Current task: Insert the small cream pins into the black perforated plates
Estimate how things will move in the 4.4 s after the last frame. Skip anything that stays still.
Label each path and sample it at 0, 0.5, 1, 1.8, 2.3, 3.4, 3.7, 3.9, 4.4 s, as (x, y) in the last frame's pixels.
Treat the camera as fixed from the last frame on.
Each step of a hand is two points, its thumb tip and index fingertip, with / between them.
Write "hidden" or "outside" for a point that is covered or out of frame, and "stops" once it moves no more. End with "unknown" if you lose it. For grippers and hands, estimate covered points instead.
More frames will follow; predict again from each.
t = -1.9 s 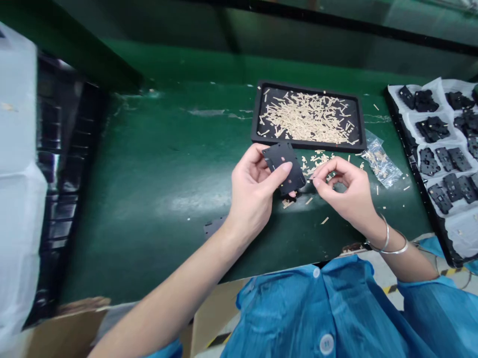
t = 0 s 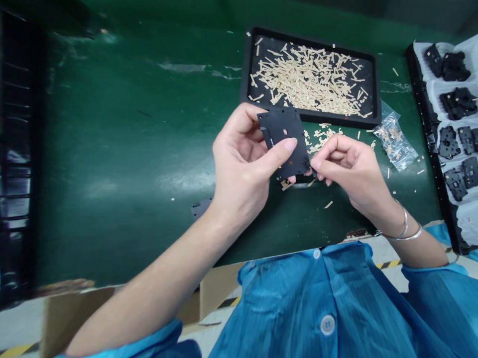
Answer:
black perforated plate: (284, 143) (284, 144) (285, 144) (285, 145) (283, 144) (282, 144) (282, 143) (281, 141) (303, 168)
left hand: (308, 142)/(272, 132) (307, 142)/(273, 133) (311, 143)/(272, 133) (315, 147)/(272, 134) (311, 145)/(274, 135) (306, 144)/(270, 133) (306, 142)/(268, 132) (306, 139)/(267, 132) (324, 166)/(305, 145)
right hand: (310, 163)/(320, 167) (307, 164)/(318, 169) (308, 164)/(318, 168) (308, 165)/(321, 171) (309, 163)/(320, 168) (308, 159)/(320, 166) (307, 158)/(318, 164) (306, 153)/(313, 159) (316, 150)/(321, 159)

